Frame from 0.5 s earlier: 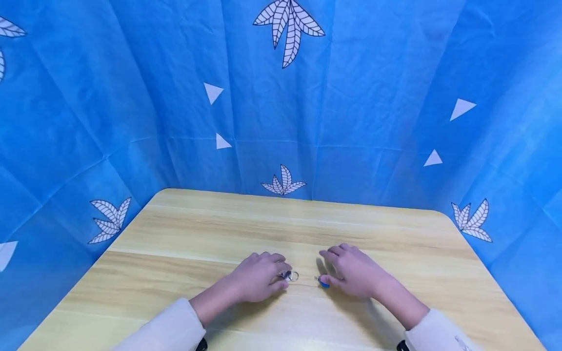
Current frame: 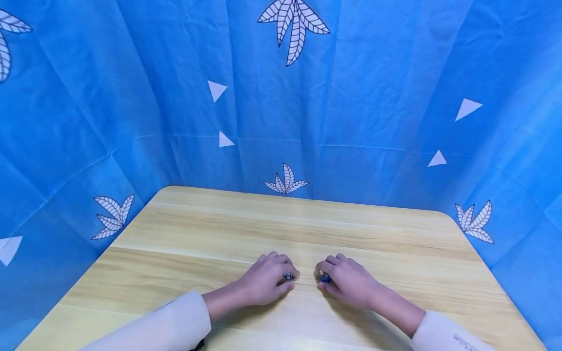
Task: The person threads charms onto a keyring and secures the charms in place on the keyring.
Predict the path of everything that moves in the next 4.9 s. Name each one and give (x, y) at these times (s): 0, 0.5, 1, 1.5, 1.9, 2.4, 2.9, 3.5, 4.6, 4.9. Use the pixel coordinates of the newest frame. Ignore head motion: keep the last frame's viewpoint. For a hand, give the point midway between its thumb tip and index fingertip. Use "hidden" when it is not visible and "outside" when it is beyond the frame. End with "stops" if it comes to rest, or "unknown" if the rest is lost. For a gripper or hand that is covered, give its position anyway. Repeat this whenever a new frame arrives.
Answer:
silver key with keyring: (290, 276) (290, 276) (291, 274) (292, 268) (294, 254) (299, 239) (305, 235) (317, 233) stops
left hand: (294, 283) (292, 284) (292, 280) (291, 265) (295, 247) (299, 231) (304, 226) (312, 232) stops
right hand: (315, 282) (318, 282) (320, 276) (317, 260) (316, 248) (314, 235) (319, 225) stops

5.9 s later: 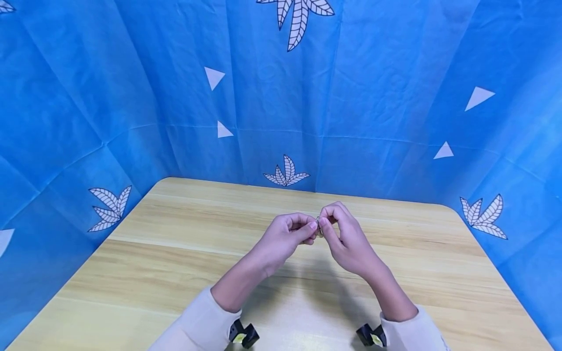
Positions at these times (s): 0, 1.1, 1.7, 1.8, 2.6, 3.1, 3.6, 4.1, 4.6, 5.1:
left hand: (315, 227) (311, 224) (308, 223) (307, 222) (308, 220) (308, 219) (313, 221) (310, 222) stops

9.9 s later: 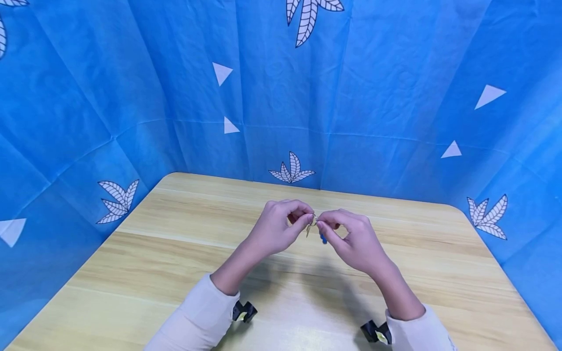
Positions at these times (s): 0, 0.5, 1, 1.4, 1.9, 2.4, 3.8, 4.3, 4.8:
silver key with keyring: (310, 226) (309, 228) (308, 229) (310, 228) (310, 228) (312, 228) (309, 226) (309, 233) (305, 251)
small blue charm: (324, 239) (324, 238) (323, 239) (325, 237) (325, 239) (326, 238) (326, 242) (325, 248) (323, 261)
left hand: (309, 218) (308, 217) (310, 217) (311, 219) (310, 217) (311, 218) (307, 216) (306, 223) (301, 246)
right hand: (316, 225) (315, 224) (316, 225) (317, 224) (317, 226) (318, 225) (314, 231) (315, 242) (321, 262)

